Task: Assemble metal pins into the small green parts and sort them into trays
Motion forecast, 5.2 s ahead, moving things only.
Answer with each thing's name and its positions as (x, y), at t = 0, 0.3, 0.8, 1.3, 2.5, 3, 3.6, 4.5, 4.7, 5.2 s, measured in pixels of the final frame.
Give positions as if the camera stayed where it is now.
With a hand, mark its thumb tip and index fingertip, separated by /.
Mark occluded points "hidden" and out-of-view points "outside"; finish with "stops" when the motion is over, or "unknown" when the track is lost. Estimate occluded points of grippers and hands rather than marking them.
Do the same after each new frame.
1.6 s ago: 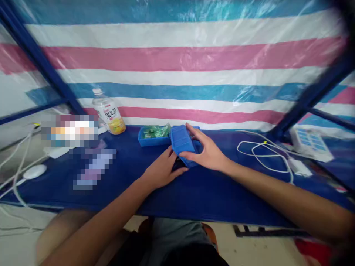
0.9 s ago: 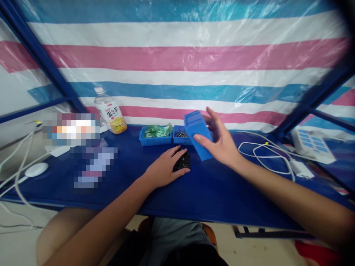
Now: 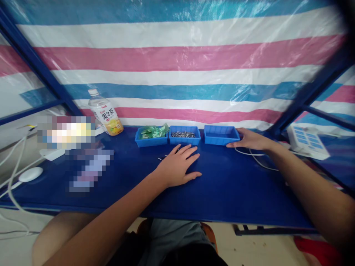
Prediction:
blue plastic tray: (185, 135) (185, 135) (185, 135) (187, 131) (206, 146) (195, 147) (218, 134) (184, 128) (186, 131) (188, 135)
pile of silver pins: (183, 134) (183, 134) (183, 134) (187, 130) (192, 157) (188, 163) (196, 159) (189, 153) (194, 160) (194, 160)
bunch of green packets: (154, 132) (154, 132) (154, 132) (154, 132) (154, 132) (154, 132) (154, 132) (154, 132) (154, 132) (161, 129)
left hand: (201, 176)/(201, 157) (198, 168)/(198, 158) (194, 165)/(193, 156) (186, 163)/(187, 156) (195, 174)/(189, 145) (195, 173)/(190, 150) (195, 172)/(194, 151) (213, 180)/(222, 173) (185, 146)/(189, 136) (166, 129)/(157, 129)
right hand: (229, 146)/(225, 136) (225, 144)/(225, 128) (196, 143)/(192, 120) (194, 140)/(193, 118) (207, 153)/(208, 106) (193, 162)/(189, 99) (218, 141)/(225, 90) (192, 133)/(197, 108) (195, 139)/(193, 127) (197, 141)/(194, 129)

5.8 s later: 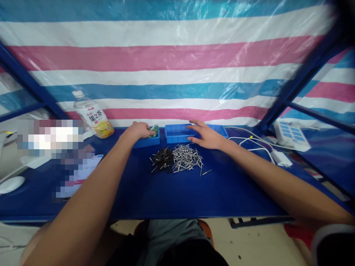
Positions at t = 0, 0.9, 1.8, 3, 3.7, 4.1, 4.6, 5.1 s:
bunch of green packets: (153, 131) (151, 131) (138, 124) (143, 158) (143, 162) stops
left hand: (156, 133)/(149, 132) (154, 139)/(148, 133) (142, 127)/(142, 119) (154, 168)/(161, 149) (149, 142)/(149, 138) (143, 140)/(147, 138) (153, 140)/(156, 135) (160, 137)/(155, 131)

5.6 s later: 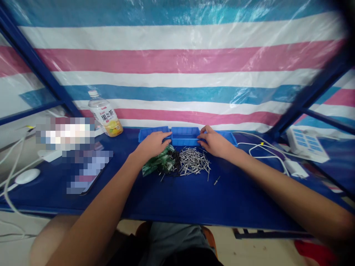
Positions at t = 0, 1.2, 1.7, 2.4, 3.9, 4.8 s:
small green packet: hidden hidden hidden (186, 140) (192, 146) hidden
left hand: (170, 140)/(173, 133) (170, 141)/(172, 138) (164, 133)/(167, 130) (184, 145)/(184, 134) (185, 150)/(192, 152) (159, 136)/(160, 128)
right hand: (201, 141)/(197, 140) (196, 143)/(196, 140) (174, 168)/(163, 169) (196, 146)/(192, 142) (202, 150)/(200, 151) (198, 155)/(193, 150)

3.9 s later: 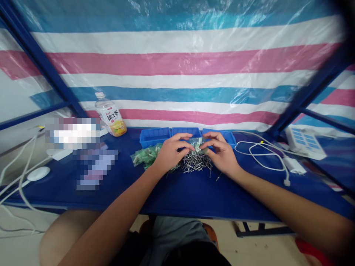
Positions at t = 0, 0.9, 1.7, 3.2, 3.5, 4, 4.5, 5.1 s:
small green packet: (195, 143) hidden (160, 137) stops
left hand: (188, 148)/(194, 150) (162, 135)/(163, 127) (183, 144)/(188, 141) (192, 150)/(189, 143) (191, 152)/(191, 142) (192, 151)/(195, 142) (188, 147)/(193, 142) (189, 148)/(194, 142)
right hand: (204, 148)/(202, 149) (200, 152)/(195, 148) (199, 154)/(195, 154) (200, 151)/(198, 140) (198, 154)/(196, 152) (196, 154)/(194, 153) (201, 180)/(195, 176) (202, 176)/(201, 180)

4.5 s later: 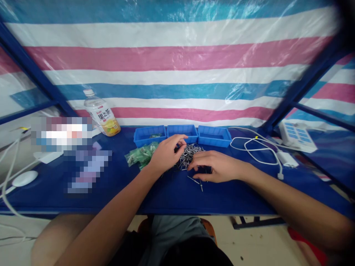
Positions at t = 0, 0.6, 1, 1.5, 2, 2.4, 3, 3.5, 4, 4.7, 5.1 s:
single metal pin: hidden hidden hidden (196, 142) (192, 146) (191, 147) (192, 134) hidden hidden hidden hidden
left hand: (183, 145)/(188, 139) (184, 146)/(190, 140) (185, 146)/(190, 140) (189, 150)/(196, 139) (191, 148)/(194, 144) (189, 149)/(190, 149) (188, 147)/(189, 146) (184, 145)/(188, 145) (184, 146)/(187, 146) (189, 150)/(193, 146) (188, 145)/(191, 144)
right hand: (197, 178)/(191, 174) (198, 174)/(197, 177) (202, 164)/(198, 167) (202, 148)/(196, 144) (198, 154)/(192, 149) (198, 152)/(192, 150) (193, 142)/(192, 145) (195, 154)/(195, 153) (194, 167)/(189, 165) (196, 149)/(198, 146) (194, 151)/(194, 148)

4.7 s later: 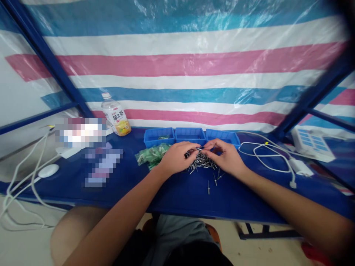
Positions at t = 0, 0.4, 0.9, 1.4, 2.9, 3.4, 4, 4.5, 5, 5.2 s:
left hand: (197, 152)/(201, 148) (196, 148)/(199, 146) (200, 150)/(203, 147) (201, 156)/(206, 155) (189, 141)/(188, 147) (194, 147)/(197, 145) (195, 148)/(197, 147) (199, 152)/(201, 151) (197, 150)/(198, 149) (193, 145)/(195, 145)
right hand: (204, 152)/(205, 149) (202, 154)/(201, 151) (205, 150)/(201, 158) (203, 156)/(199, 158) (188, 167)/(184, 163) (200, 148)/(200, 148) (201, 149)/(201, 150) (200, 153)/(199, 153) (199, 153)/(197, 155) (205, 143)/(202, 146)

